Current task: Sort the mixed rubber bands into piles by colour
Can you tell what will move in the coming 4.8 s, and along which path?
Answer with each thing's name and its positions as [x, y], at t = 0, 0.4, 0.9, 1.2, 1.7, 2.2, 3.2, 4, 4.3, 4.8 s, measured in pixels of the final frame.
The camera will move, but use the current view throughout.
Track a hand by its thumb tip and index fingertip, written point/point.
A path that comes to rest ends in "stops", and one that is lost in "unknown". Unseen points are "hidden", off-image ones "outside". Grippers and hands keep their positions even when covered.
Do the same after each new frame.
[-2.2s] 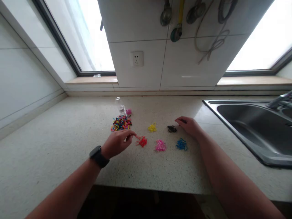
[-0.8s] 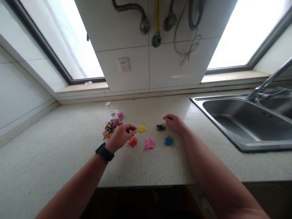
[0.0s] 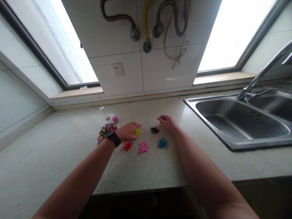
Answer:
black rubber band: hidden hidden hidden hidden hidden hidden [115, 125] [121, 123] [147, 121] [151, 129]
left hand: [137, 136]/[142, 126] [137, 132]/[140, 128] [135, 154]/[140, 151] [138, 177]/[146, 173] [136, 179]/[142, 176] stops
right hand: [159, 119]/[157, 120] [159, 118]/[158, 120] [159, 118]/[158, 120] [159, 119]/[158, 120] [154, 124]/[153, 124] [125, 129]/[125, 128] [113, 129]/[117, 128] [122, 124]/[122, 123] [147, 121]/[148, 121] [152, 127]/[152, 127]

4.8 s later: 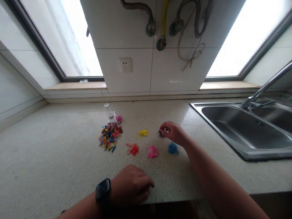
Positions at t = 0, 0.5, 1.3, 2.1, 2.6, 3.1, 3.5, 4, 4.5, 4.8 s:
left hand: [145, 189]/[153, 188] [146, 189]/[152, 189] [146, 190]/[153, 190] [146, 189]/[152, 190] [146, 189]/[153, 189] [146, 190]/[153, 189] [147, 190]/[153, 189] [147, 189]/[153, 189] [141, 179]/[149, 178] [118, 138]/[122, 135]
right hand: [162, 130]/[161, 130] [162, 130]/[161, 131] [158, 136]/[157, 136] [157, 145]/[156, 144] [158, 143]/[157, 144] [158, 142]/[158, 143] [159, 138]/[158, 140] [159, 135]/[159, 137] [163, 128]/[162, 129] [163, 126]/[162, 127]

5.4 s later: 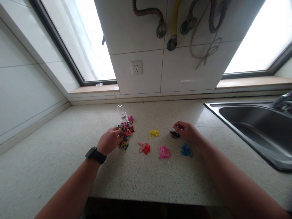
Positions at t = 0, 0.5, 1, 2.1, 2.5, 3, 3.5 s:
blue rubber band: [124, 134] [121, 133] [127, 132] [190, 152] hidden hidden hidden
left hand: [123, 136]/[125, 136] [121, 134]/[121, 135] [127, 134]/[126, 135] [189, 155]/[189, 152] [179, 206]/[186, 201] [175, 208]/[182, 203] [175, 207]/[182, 201]
right hand: [175, 127]/[174, 128] [175, 127]/[174, 128] [174, 124]/[173, 125] [186, 119]/[185, 121] [183, 121]/[182, 123] [179, 124]/[179, 125] [170, 131]/[169, 131]

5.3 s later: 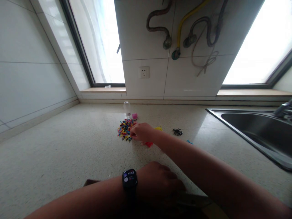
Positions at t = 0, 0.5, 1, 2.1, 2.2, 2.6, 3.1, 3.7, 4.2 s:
black rubber band: hidden [131, 132] [144, 122] [179, 131] [179, 131] hidden hidden hidden hidden
left hand: [180, 200]/[183, 191] [180, 200]/[183, 191] [179, 199]/[184, 192] [177, 195]/[184, 193] [177, 195]/[184, 193] [176, 191]/[185, 188] [132, 125]/[133, 124] [126, 125]/[125, 125] [128, 122]/[126, 122]

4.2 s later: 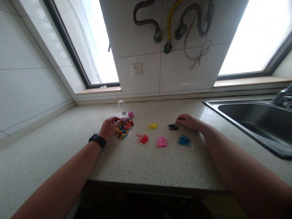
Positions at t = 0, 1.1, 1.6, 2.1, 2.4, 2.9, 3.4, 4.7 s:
black rubber band: hidden [121, 121] [141, 122] [172, 125] [173, 126] hidden hidden hidden
left hand: [122, 120]/[121, 121] [122, 120]/[121, 123] [140, 121]/[139, 124] [172, 124]/[169, 125] [171, 124]/[168, 125] [132, 119]/[131, 119] [113, 121]/[113, 122] [113, 120]/[114, 122]
right hand: [176, 122]/[176, 123] [176, 122]/[176, 123] [176, 122]/[176, 123] [177, 121]/[176, 122] [176, 121]/[176, 122] [176, 121]/[176, 122] [176, 121]/[176, 122] [130, 127]/[131, 126]

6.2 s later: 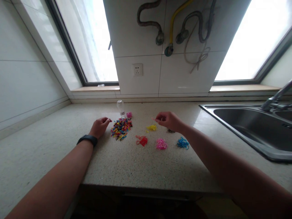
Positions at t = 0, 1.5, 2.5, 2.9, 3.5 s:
pink rubber band: [154, 120] [165, 141] hidden hidden hidden
left hand: [111, 120]/[111, 122] [112, 122]/[113, 124] [117, 130]/[117, 129] [118, 134]/[117, 134] [118, 134]/[117, 134]
right hand: [156, 122]/[157, 122] [168, 142]/[167, 143] [177, 120]/[176, 122] stops

